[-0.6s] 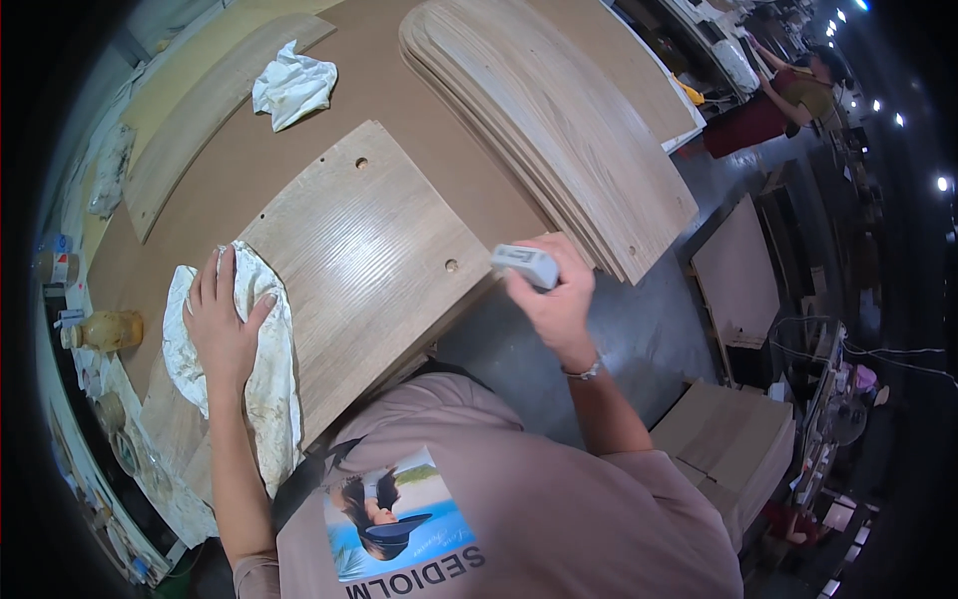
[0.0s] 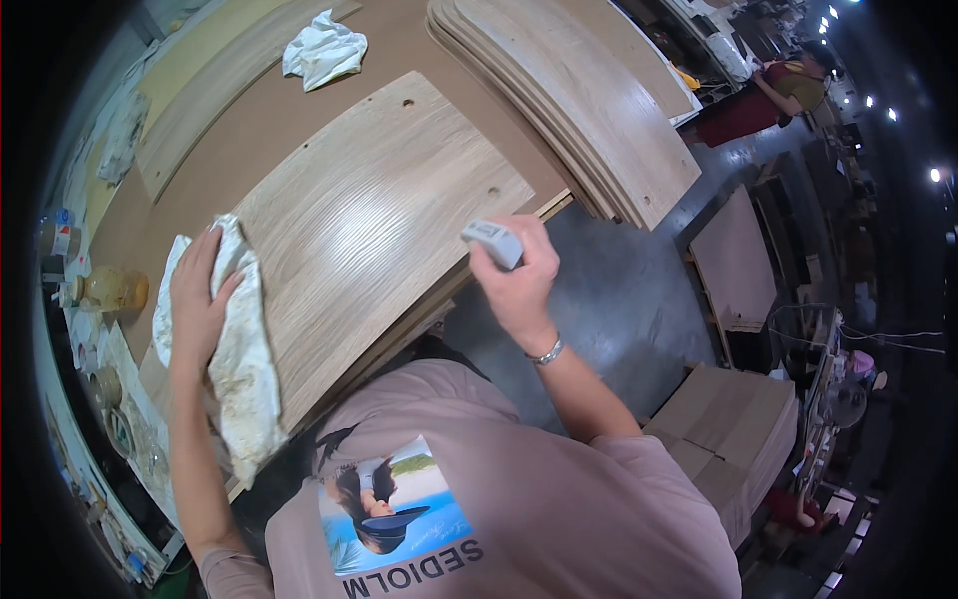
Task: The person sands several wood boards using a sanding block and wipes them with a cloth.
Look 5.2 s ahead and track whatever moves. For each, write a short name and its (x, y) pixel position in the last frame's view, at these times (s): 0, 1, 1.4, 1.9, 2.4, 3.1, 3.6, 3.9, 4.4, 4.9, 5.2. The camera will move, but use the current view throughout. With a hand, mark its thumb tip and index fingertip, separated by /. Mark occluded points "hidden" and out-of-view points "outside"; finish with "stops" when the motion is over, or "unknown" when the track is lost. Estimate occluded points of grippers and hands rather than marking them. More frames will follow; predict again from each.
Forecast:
gray sanding block: (493, 244) (251, 485) (143, 466) (141, 475) (207, 475) (142, 392) (134, 453) (152, 452) (166, 426) (199, 469) (120, 362)
large stained white cloth: (232, 344) (177, 408) (174, 468) (154, 410) (258, 319) (255, 326) (275, 308) (279, 302) (271, 312) (259, 322) (254, 324)
wood board with rounded corner and drilled holes: (359, 247) (280, 317) stops
left hand: (231, 277)/(215, 231) (145, 371)/(135, 346) (157, 468)/(139, 443) (142, 479)/(133, 466) (218, 470)/(199, 469) (152, 391)/(143, 383) (138, 450)/(131, 448) (159, 451)/(149, 450) (178, 427)/(160, 413) (205, 465)/(188, 451) (131, 361)/(122, 349)
right hand: (479, 241)/(492, 222) (252, 478)/(237, 466) (186, 459)/(143, 423) (127, 347)/(121, 321) (263, 315)/(243, 279) (250, 323)/(248, 264) (269, 291)/(265, 255) (270, 298)/(268, 255) (260, 303)/(273, 246) (254, 315)/(256, 260) (251, 318)/(250, 264)

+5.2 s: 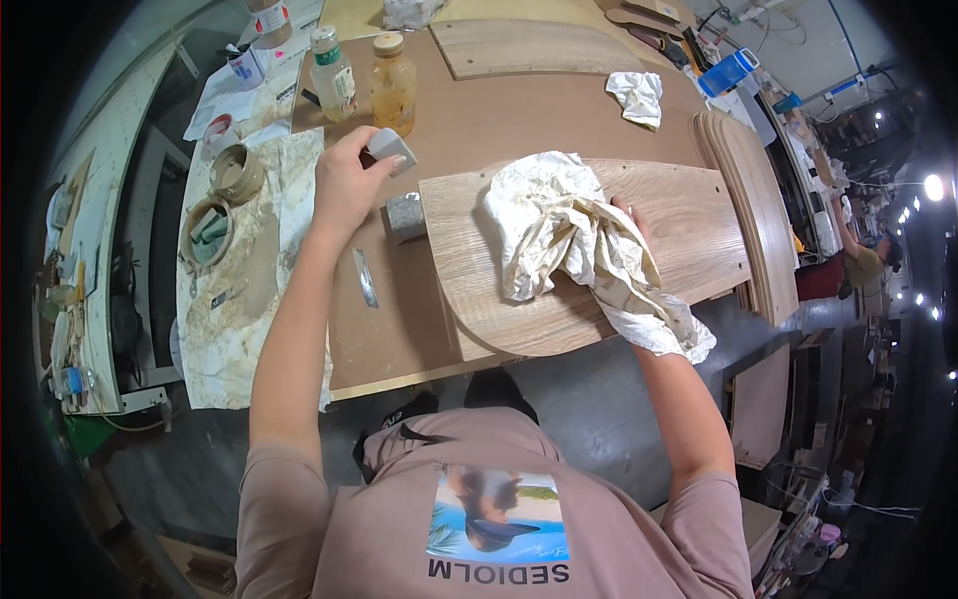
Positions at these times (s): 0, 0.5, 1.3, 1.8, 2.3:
gray sanding block: (391, 150) (284, 311) stops
large stained white cloth: (581, 243) (674, 219) (579, 281) (611, 221) (573, 233)
wood board with rounded corner and drilled holes: (590, 252) (590, 252) (590, 252) (590, 241) (569, 253)
left hand: (398, 163)/(393, 144) (283, 317)/(283, 282) (469, 335)/(455, 247) (640, 239)/(646, 201) (599, 229)/(587, 197)
right hand: (596, 237)/(616, 203) (634, 184)/(644, 164) (581, 251)/(570, 221) (711, 189)/(712, 186) (703, 170)/(704, 180)

